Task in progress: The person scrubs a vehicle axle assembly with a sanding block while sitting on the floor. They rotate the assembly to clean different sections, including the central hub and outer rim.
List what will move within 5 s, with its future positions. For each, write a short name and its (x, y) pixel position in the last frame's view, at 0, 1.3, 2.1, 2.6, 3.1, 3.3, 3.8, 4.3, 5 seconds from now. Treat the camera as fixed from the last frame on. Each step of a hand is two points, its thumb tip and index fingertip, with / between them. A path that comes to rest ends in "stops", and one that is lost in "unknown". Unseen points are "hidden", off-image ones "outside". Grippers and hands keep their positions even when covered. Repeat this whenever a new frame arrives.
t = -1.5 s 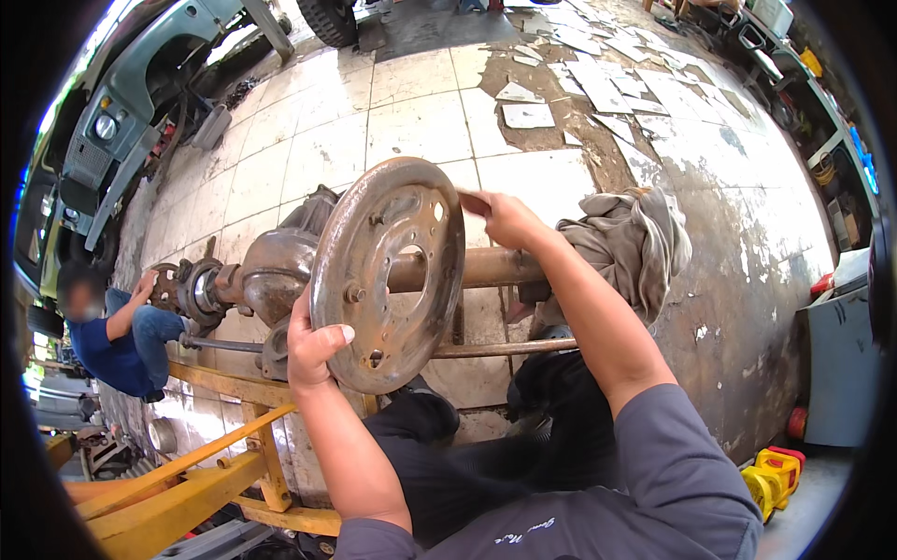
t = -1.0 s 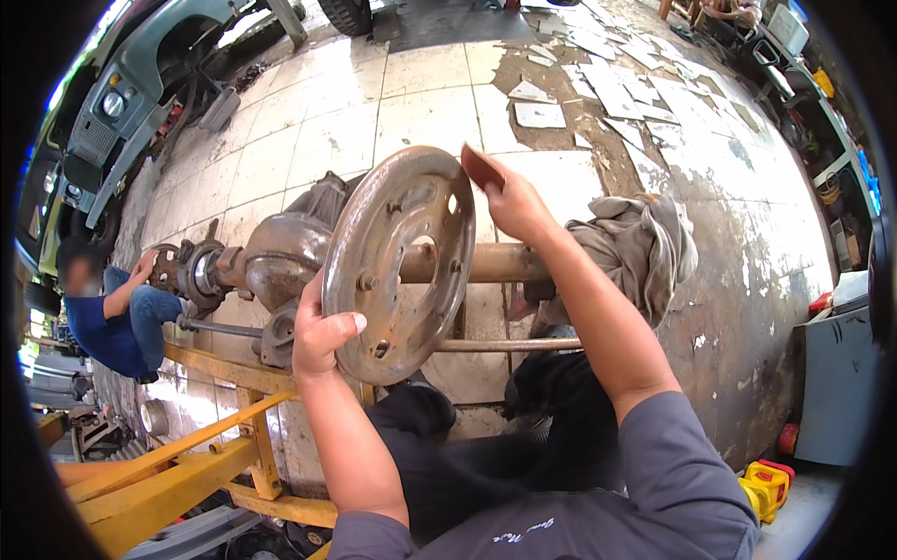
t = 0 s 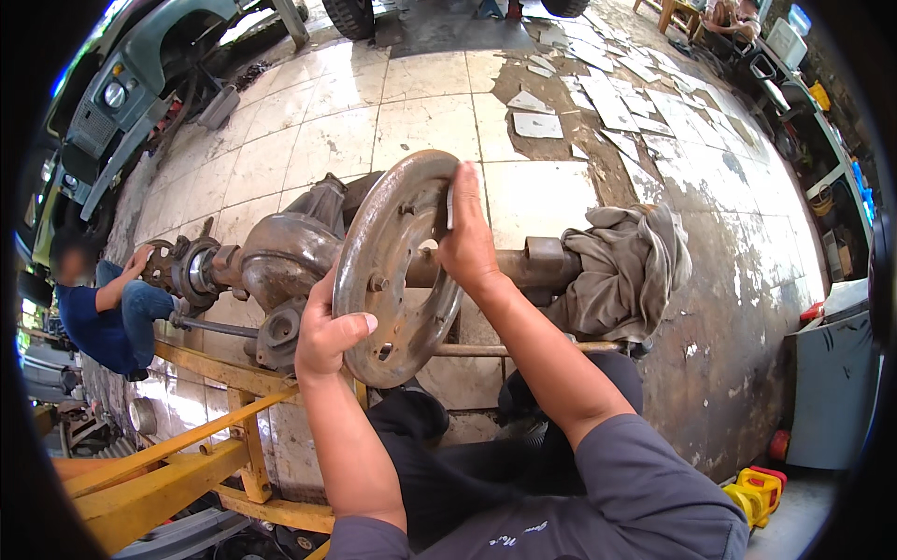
folded red and white sandpaper: (453, 200) (456, 191) (454, 190) (453, 188) (451, 157) (485, 188) (487, 223) (490, 208) (440, 195)
right hand: (453, 224)/(460, 162) (454, 223)/(464, 160) (449, 219)/(466, 162) (446, 220)/(461, 158) (455, 163)/(402, 120) (501, 205)/(456, 187) (500, 219)/(469, 184) (503, 223)/(475, 191) (466, 229)/(451, 165)

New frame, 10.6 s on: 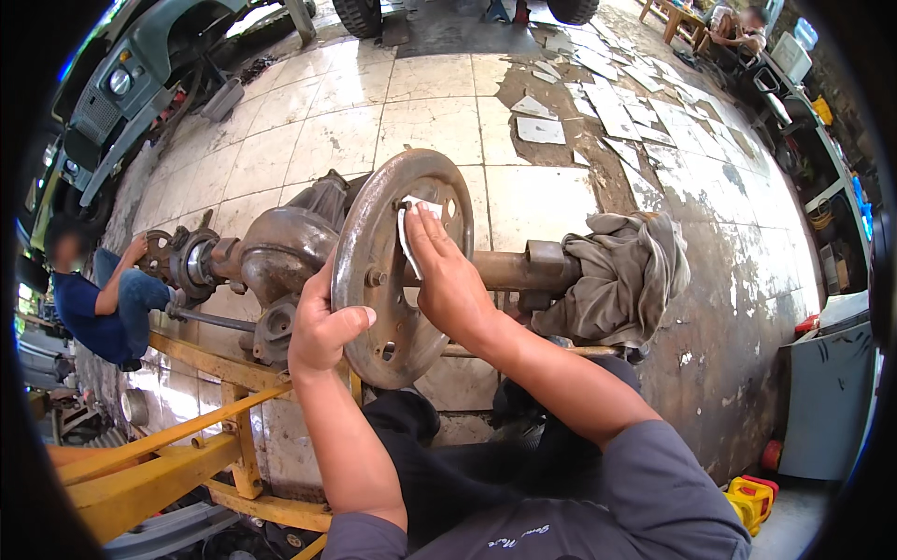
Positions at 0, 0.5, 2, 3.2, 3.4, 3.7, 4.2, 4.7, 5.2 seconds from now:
round rusty brake backing plate: (402, 269) (417, 269) (426, 268) (414, 272) (408, 274) (401, 277) (401, 276) (403, 275) (418, 280)
folded red and white sandpaper: (413, 230) (430, 215) (423, 237) (439, 209) (430, 228) (454, 282) (436, 308) (443, 288) (438, 252)
left hand: (362, 315)/(370, 243) (380, 330)/(381, 253) (383, 341)/(377, 256) (373, 329)/(374, 244) (362, 317)/(361, 244) (349, 304)/(355, 239) (347, 305)/(353, 238) (358, 305)/(363, 239) (396, 321)/(398, 233)
right hand: (435, 267)/(417, 206) (445, 259)/(434, 197) (442, 267)/(434, 212) (451, 252)/(435, 201) (455, 272)/(434, 223) (460, 299)/(451, 258) (429, 315)/(431, 293) (438, 273)/(426, 268) (428, 222)/(418, 230)

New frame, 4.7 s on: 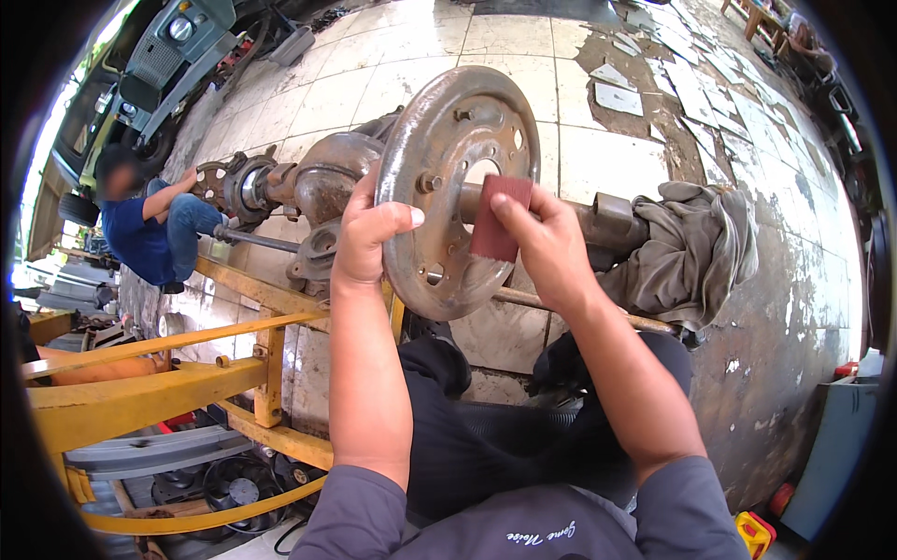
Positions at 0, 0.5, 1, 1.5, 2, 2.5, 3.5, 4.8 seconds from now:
folded red and white sandpaper: (500, 217) (499, 176) (481, 202) (472, 208) (474, 198) (467, 204) (459, 200) (453, 232)
left hand: (404, 214)/(420, 152) (441, 229)/(457, 144) (428, 230)/(443, 158) (421, 225)/(435, 158) (416, 200)/(431, 149) (408, 199)/(425, 155) (394, 197)/(415, 155) (394, 196)/(411, 150)
right hand: (496, 197)/(485, 195) (491, 140)/(480, 152) (475, 161)/(472, 171) (465, 186)/(461, 188) (476, 182)/(475, 162) (473, 180)/(472, 170) (463, 184)/(463, 176) (459, 201)/(453, 194)

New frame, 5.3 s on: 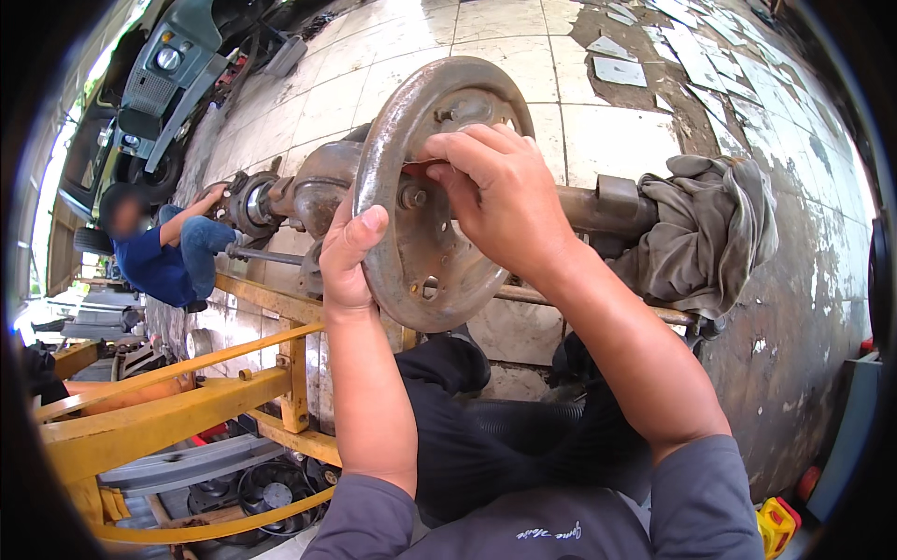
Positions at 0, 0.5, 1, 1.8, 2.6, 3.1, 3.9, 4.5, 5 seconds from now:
round rusty brake backing plate: (444, 193) (430, 195) (430, 195) (427, 201) (424, 208) (426, 212) (422, 217) (430, 221) (431, 224)
folded red and white sandpaper: (425, 165) (421, 172) (424, 186) (465, 198) (496, 210) (499, 226) (482, 274) (471, 298) (462, 305)
left hand: (368, 214)/(395, 157) (363, 212)/(392, 157) (367, 214)/(394, 159) (364, 209)/(393, 158) (362, 195)/(389, 152) (356, 191)/(385, 148) (353, 194)/(387, 150) (344, 184)/(384, 166) (343, 187)/(389, 162)
right hand: (445, 176)/(431, 159) (448, 181)/(429, 172) (445, 184)/(431, 171) (470, 193)/(463, 182) (491, 214)/(501, 185) (486, 248)/(502, 227) (486, 294)/(472, 269) (487, 337)/(457, 292) (482, 342)/(449, 298)

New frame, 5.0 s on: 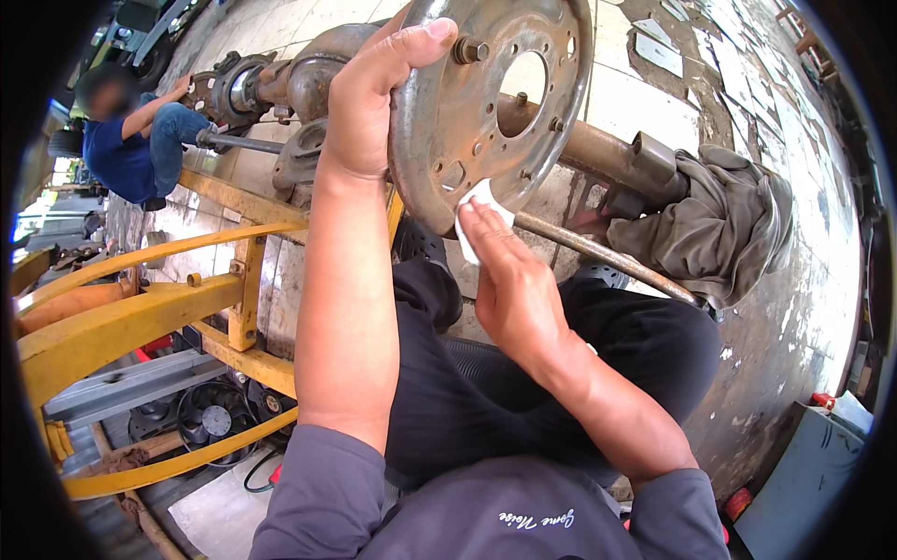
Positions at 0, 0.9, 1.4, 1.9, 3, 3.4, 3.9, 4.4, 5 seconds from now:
round rusty brake backing plate: (493, 102) (456, 112) (487, 152) (485, 169) (494, 170) stops
folded red and white sandpaper: (481, 218) (632, 160) (671, 139) (654, 142) (635, 105) (644, 128) (559, 163) (556, 196) (575, 181)
small gray metal flanged mount: (301, 154) (301, 154) (301, 154) (301, 154) (291, 153) (373, 124) (498, 186) (476, 181) (473, 180)
left hand: (392, 30)/(455, 22) (365, 71)/(395, 63) (388, 161)/(412, 146) (413, 205)/(430, 194) (319, 136)/(330, 144) (369, 112)/(400, 118) (484, 135)/(462, 142) (497, 138)/(462, 137) (496, 135)/(459, 132)
right hand: (492, 268)/(469, 206) (621, 172)/(614, 138) (753, 136)/(683, 107) (781, 158)/(681, 92) (673, 99)/(639, 82) (657, 126)/(641, 102) (580, 197)/(568, 165) (575, 212)/(561, 169) (597, 212)/(573, 170)

